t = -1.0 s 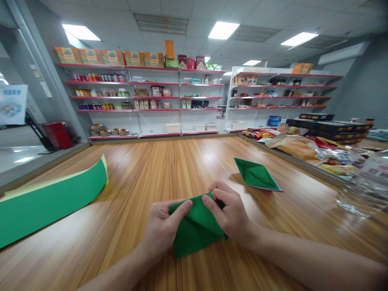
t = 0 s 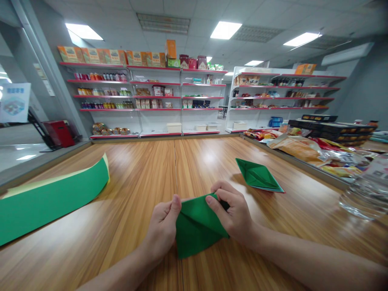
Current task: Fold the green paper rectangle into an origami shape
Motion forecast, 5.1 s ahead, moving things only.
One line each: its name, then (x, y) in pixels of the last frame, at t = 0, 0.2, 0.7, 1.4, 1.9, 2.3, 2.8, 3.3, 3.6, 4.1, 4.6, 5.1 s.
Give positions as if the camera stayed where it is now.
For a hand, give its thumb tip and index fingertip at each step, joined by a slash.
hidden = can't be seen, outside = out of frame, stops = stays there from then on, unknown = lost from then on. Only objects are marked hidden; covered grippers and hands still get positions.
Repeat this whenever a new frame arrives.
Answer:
left hand: (183, 196)/(200, 211) (193, 202)/(201, 205) (194, 204)/(203, 208) (195, 203)/(201, 209) (181, 192)/(178, 223) (195, 202)/(198, 202) (198, 204)/(200, 198) (197, 205)/(200, 200) (199, 204)/(202, 198) (198, 204)/(201, 201) stops
right hand: (211, 198)/(219, 211) (211, 198)/(218, 210) (211, 198)/(217, 210) (211, 198)/(217, 210) (211, 196)/(218, 209) (211, 198)/(218, 211) (209, 199)/(216, 212) (209, 200)/(216, 212) (208, 200)/(216, 211) (207, 203)/(216, 210) (207, 200)/(212, 205) (208, 200)/(213, 207)

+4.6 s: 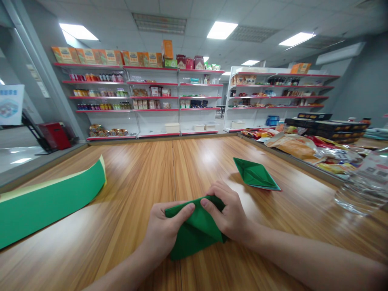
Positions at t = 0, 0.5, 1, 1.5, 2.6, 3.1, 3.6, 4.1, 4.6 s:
folded green paper: (195, 227) (195, 227) (196, 221) (198, 217) (196, 217) (194, 254) (190, 192) (197, 200) (197, 202)
left hand: (196, 206)/(199, 203) (196, 205)/(199, 202) (189, 196)/(193, 204) (188, 196)/(193, 208) (186, 194)/(191, 204) (197, 226)/(187, 243) (177, 185)/(168, 207) (181, 197)/(178, 219) (181, 197)/(175, 220)
right hand: (204, 200)/(209, 204) (205, 200)/(211, 207) (206, 195)/(210, 203) (207, 192)/(210, 200) (205, 193)/(210, 202) (196, 217)/(202, 224) (221, 170)/(214, 167) (193, 208)/(188, 197) (198, 196)/(191, 193)

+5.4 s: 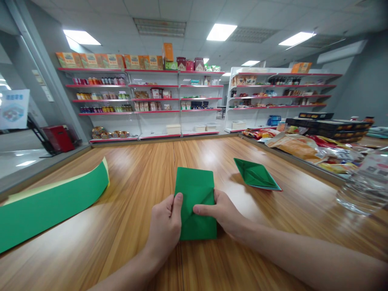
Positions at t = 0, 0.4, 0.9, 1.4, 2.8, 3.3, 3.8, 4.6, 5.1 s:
folded green paper: (196, 203) (199, 204) (197, 204) (193, 200) (196, 213) (196, 213) (196, 214) (199, 222) (197, 233)
left hand: (183, 194)/(177, 216) (184, 197)/(181, 219) (184, 194)/(179, 216) (190, 201)/(191, 206) (187, 196)/(186, 196) (188, 197)/(186, 197) (189, 199)/(189, 198) (196, 205)/(196, 213) (196, 207)/(198, 221)
right hand: (196, 208)/(192, 197) (194, 215)/(189, 196) (204, 188)/(198, 196) (205, 186)/(211, 172) (204, 193)/(213, 206) (205, 194)/(215, 206) (207, 195)/(217, 207) (206, 199)/(215, 209) (199, 206)/(206, 205)

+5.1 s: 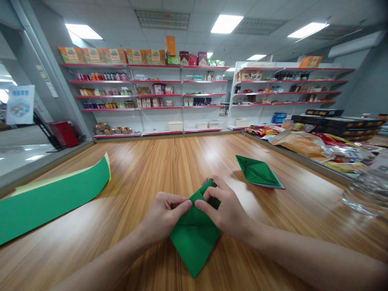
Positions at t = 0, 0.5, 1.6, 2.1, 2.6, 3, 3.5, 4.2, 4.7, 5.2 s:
folded green paper: (196, 229) (189, 191) (201, 194) (202, 195) (198, 198) (199, 202) (200, 205) (194, 210) (196, 211) (198, 204)
left hand: (195, 203)/(198, 217) (177, 182)/(180, 182) (188, 191)/(192, 199) (189, 192)/(193, 203) (202, 205)/(202, 220) (202, 206)/(202, 226) (203, 209)/(202, 228) (183, 186)/(181, 208) (185, 186)/(188, 203) (186, 189)/(192, 202)
right hand: (199, 202)/(206, 202) (204, 187)/(202, 179) (197, 203)/(193, 192) (201, 195)/(196, 189) (198, 200)/(195, 198) (202, 193)/(196, 196) (201, 191)/(195, 196) (203, 191)/(213, 212) (203, 187)/(200, 200) (203, 185)/(197, 194)

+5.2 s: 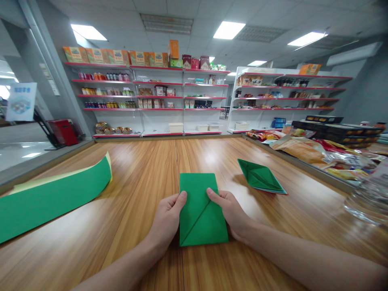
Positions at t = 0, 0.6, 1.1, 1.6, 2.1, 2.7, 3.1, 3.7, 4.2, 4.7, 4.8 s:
folded green paper: (201, 208) (204, 199) (203, 204) (205, 197) (207, 195) (200, 185) (192, 198) (199, 210) (199, 212) (200, 217) (199, 217)
left hand: (190, 193)/(195, 206) (203, 210)/(202, 220) (202, 214)/(199, 225) (198, 199)/(199, 218) (196, 200)/(196, 218) (183, 189)/(184, 191) (180, 189)/(178, 195) (189, 194)/(191, 195) (190, 194)/(193, 202) (192, 196)/(198, 200) (193, 196)/(198, 201)
right hand: (207, 189)/(200, 198) (211, 186)/(202, 190) (202, 211)/(196, 197) (206, 196)/(201, 190) (208, 191)/(203, 187) (209, 193)/(206, 192) (212, 187)/(223, 169) (205, 197)/(215, 210) (205, 197)/(218, 210) (207, 195)/(215, 206) (207, 194)/(215, 202)

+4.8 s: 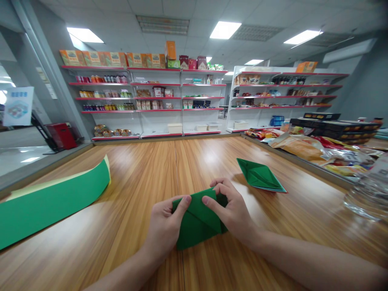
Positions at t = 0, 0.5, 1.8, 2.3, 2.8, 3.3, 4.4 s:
folded green paper: (199, 218) (201, 219) (191, 246) (192, 247) (194, 245) (201, 235) (204, 236)
left hand: (192, 197)/(197, 202) (189, 196)/(198, 203) (189, 212)/(186, 216) (189, 223)/(188, 224) (193, 234)/(192, 223) (192, 220)/(197, 193) (195, 252)/(193, 189)
right hand: (206, 195)/(215, 202) (210, 193)/(217, 197) (197, 225)/(215, 234) (198, 224)/(215, 231) (198, 219)/(215, 228) (203, 209)/(213, 219) (192, 208)/(191, 208)

